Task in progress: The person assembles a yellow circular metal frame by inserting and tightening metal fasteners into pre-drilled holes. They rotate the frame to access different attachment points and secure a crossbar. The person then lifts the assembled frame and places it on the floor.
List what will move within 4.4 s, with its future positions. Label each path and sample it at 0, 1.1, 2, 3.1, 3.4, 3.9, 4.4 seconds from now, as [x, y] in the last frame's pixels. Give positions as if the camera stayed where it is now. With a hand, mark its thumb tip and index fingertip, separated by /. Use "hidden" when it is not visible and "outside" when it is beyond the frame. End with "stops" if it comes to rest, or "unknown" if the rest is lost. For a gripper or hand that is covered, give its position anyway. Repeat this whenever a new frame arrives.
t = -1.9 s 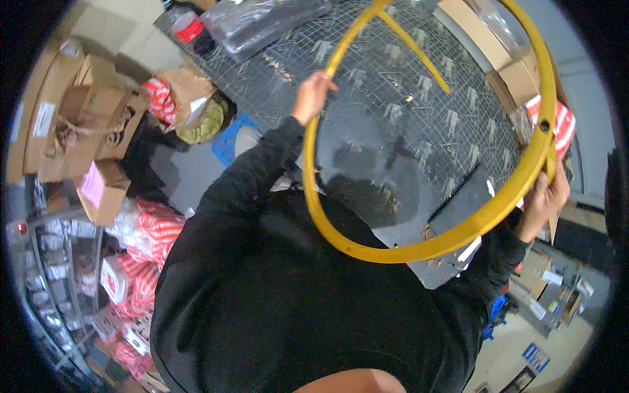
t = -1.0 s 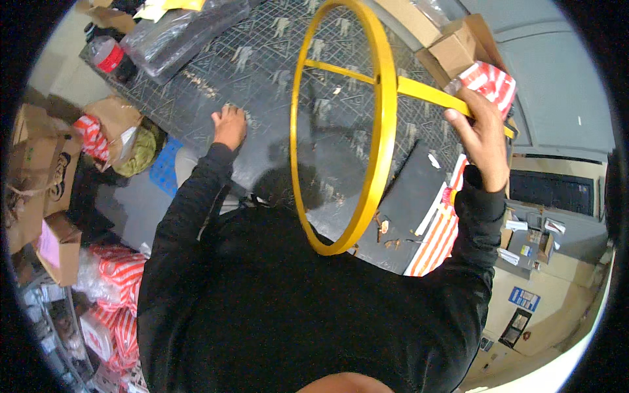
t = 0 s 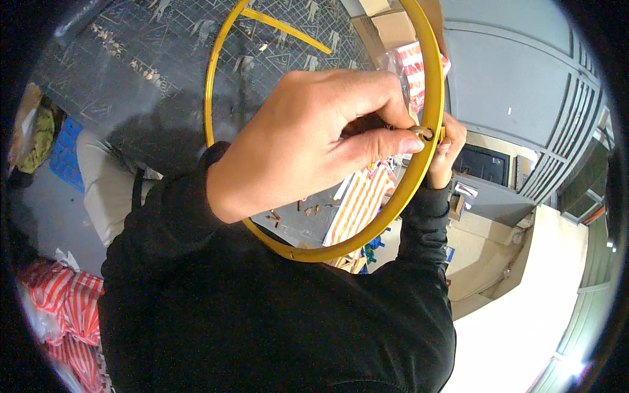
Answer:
yellow circular metal frame with legs: [322, 113] [323, 114] [320, 113] [329, 97] [326, 94] stops
bunch of hex keys on a ring: [413, 130] [416, 129] [393, 141] [386, 75] [373, 98] [379, 88] [388, 86]
left hand: [400, 140]/[394, 125] [415, 148]/[398, 137] [374, 154]/[388, 137] [393, 103]/[386, 97] [398, 97]/[368, 111] [409, 75]/[384, 102] [419, 93]/[380, 103]
right hand: [444, 142]/[432, 129] [434, 144]/[426, 132] [415, 146]/[416, 138] [420, 130]/[425, 129] [396, 139]/[426, 130] [394, 136]/[422, 125] [391, 144]/[414, 128]

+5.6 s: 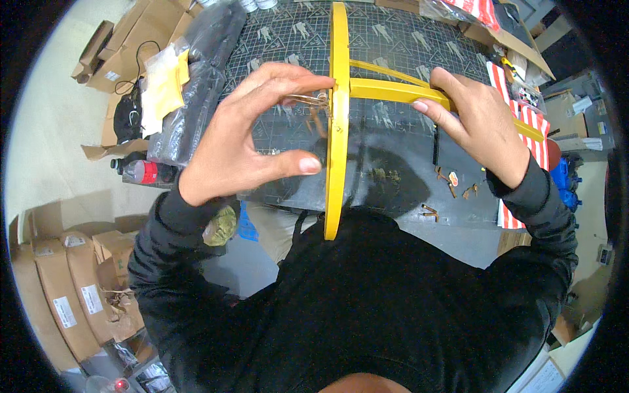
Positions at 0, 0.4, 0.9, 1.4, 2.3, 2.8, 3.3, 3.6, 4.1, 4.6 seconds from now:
yellow circular metal frame with legs: [338, 113] [331, 117] [334, 116] [339, 117] [355, 115] [345, 112] [346, 130] [342, 124] stops
bunch of hex keys on a ring: [314, 108] [305, 146] [314, 125] [334, 97] [353, 87] [337, 74] [341, 122] [337, 101] [347, 91] [346, 86]
left hand: [321, 135]/[328, 90] [316, 112]/[323, 118] [327, 119]/[324, 101] [326, 112]/[328, 94] [348, 105]/[353, 90] [329, 89]/[337, 77] [324, 115]/[339, 106] [332, 103]/[337, 89] [332, 91]/[336, 77] [334, 89]/[335, 73]
right hand: [415, 108]/[437, 90] [413, 125]/[440, 108] [416, 118]/[439, 120] [422, 124]/[458, 165] [434, 126]/[450, 138] [419, 121]/[441, 108] [426, 130]/[462, 169] [416, 122]/[440, 112] [422, 104]/[434, 134] [416, 115]/[432, 107]

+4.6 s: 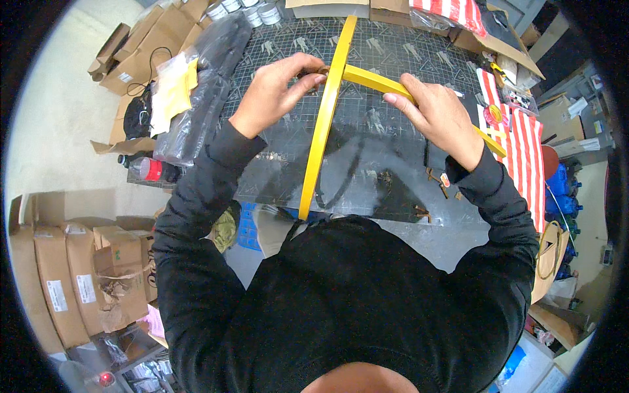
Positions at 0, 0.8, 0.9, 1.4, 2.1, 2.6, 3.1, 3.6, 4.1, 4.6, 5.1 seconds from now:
yellow circular metal frame with legs: [326, 113] [314, 126] [316, 133] [327, 178] [491, 279] [495, 362] [490, 356] [466, 332] [465, 312] stops
bunch of hex keys on a ring: [320, 72] [301, 95] [277, 109] [229, 178] [335, 173] [342, 181] stops
left hand: [318, 82]/[318, 69] [307, 90]/[307, 79] [296, 92]/[296, 84] [235, 170]/[237, 167] [338, 171]/[337, 159] [444, 243]/[449, 237] [473, 355]/[477, 346] [470, 330]/[464, 322] [466, 317]/[463, 307] [468, 299]/[465, 290] [474, 291]/[466, 283]
right hand: [388, 99]/[406, 94] [374, 127]/[391, 124] [368, 134]/[384, 129] [377, 136]/[384, 114] unknown

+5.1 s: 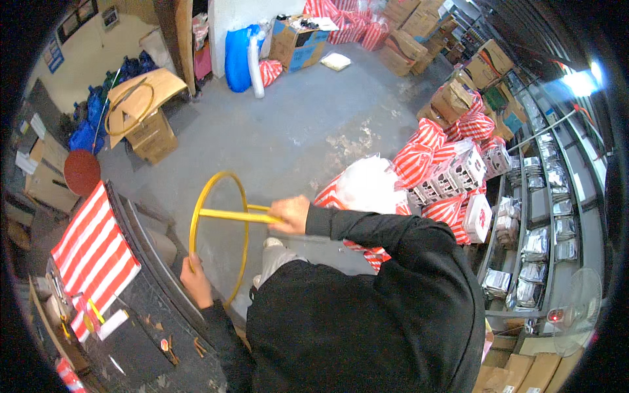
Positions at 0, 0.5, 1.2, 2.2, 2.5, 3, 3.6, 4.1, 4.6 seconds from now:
yellow circular metal frame with legs: [219, 241] [185, 231] [188, 190] [218, 184] [214, 186] [199, 178] [177, 142] [171, 134] [167, 122]
left hand: [192, 253]/[196, 259] [180, 254]/[181, 260] [187, 218]/[184, 227] [214, 204]/[211, 216] [218, 203]/[216, 215] [207, 200]/[207, 214] [199, 172]/[201, 185] [195, 161]/[197, 175] [191, 152]/[196, 161]
right hand: [268, 229]/[271, 216] [273, 208]/[271, 210] [280, 177]/[281, 189] [298, 163]/[297, 173] [291, 161]/[288, 152] [285, 158]/[294, 171] [274, 141]/[287, 151] [267, 148]/[278, 157] [251, 156]/[257, 167]

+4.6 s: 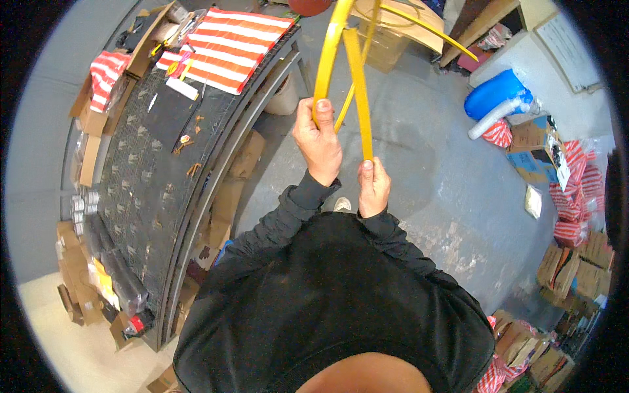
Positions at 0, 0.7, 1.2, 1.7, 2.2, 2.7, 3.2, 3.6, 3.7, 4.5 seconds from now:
yellow circular metal frame with legs: [349, 54] [317, 77] [306, 68] [276, 85] [249, 92] [129, 156] [144, 160] [315, 115] [351, 127] [375, 216]
bunch of hex keys on a ring: [154, 228] [154, 228] [154, 228] [154, 228] [154, 228] [154, 228] [154, 228] [154, 228] [154, 228] [151, 205]
left hand: [322, 99]/[325, 108] [359, 121]/[383, 88] [349, 87]/[357, 87] [359, 81]/[351, 83] [171, 149]/[176, 142] [78, 143]/[99, 95] [102, 129]/[112, 103] [168, 136]/[168, 121] [169, 173]/[162, 168] [157, 198]/[155, 202]
right hand: [368, 161]/[364, 171] [369, 156]/[370, 158] [334, 181]/[346, 127] [348, 171]/[341, 143] [346, 176]/[359, 148] [299, 289]/[282, 249] [316, 309]/[300, 286] [422, 255]/[451, 211] [435, 245]/[461, 217] [401, 233]/[411, 233]

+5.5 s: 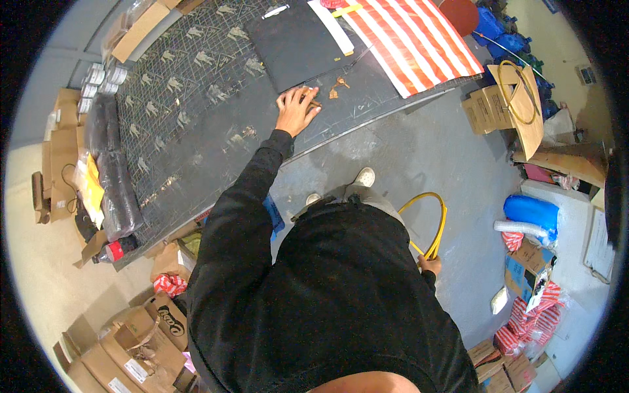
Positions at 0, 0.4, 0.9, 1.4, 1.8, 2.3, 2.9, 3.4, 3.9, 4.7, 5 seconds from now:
yellow circular metal frame with legs: [421, 231] [426, 202] [431, 196] [420, 200] [424, 214] [412, 224] [429, 215] [492, 268] [477, 325] [505, 279] [500, 256]
pair of rusty bolts: [298, 101] [286, 108] [220, 101] [220, 103] [220, 103] [220, 103] [220, 103] [220, 103] [220, 103] hidden hidden
long rusty bolts: [311, 100] [299, 105] [230, 97] [225, 96] [225, 96] [225, 96] [225, 96] [225, 96] [225, 96] hidden hidden
small brass keys: [337, 88] [337, 88] [337, 88] [333, 89] [273, 109] [236, 60] [229, 67] stops
left hand: [318, 110]/[315, 93] [304, 114]/[295, 106] [233, 100]/[224, 97] [344, 100]/[344, 91] [269, 104]/[269, 98] [242, 70]/[238, 59] [340, 132]/[346, 126] [493, 133]/[500, 136] [531, 219]/[523, 247] [524, 161]/[515, 172] [501, 134]/[492, 151]
right hand: [418, 257]/[431, 258] [431, 230]/[444, 230] [431, 229]/[445, 227] [423, 232]/[436, 235] [428, 243]/[440, 248] [414, 250]/[424, 253] [415, 259]/[428, 262] [429, 358]/[451, 353] [399, 379]/[413, 372] [421, 363]/[433, 350] [425, 354]/[431, 344]

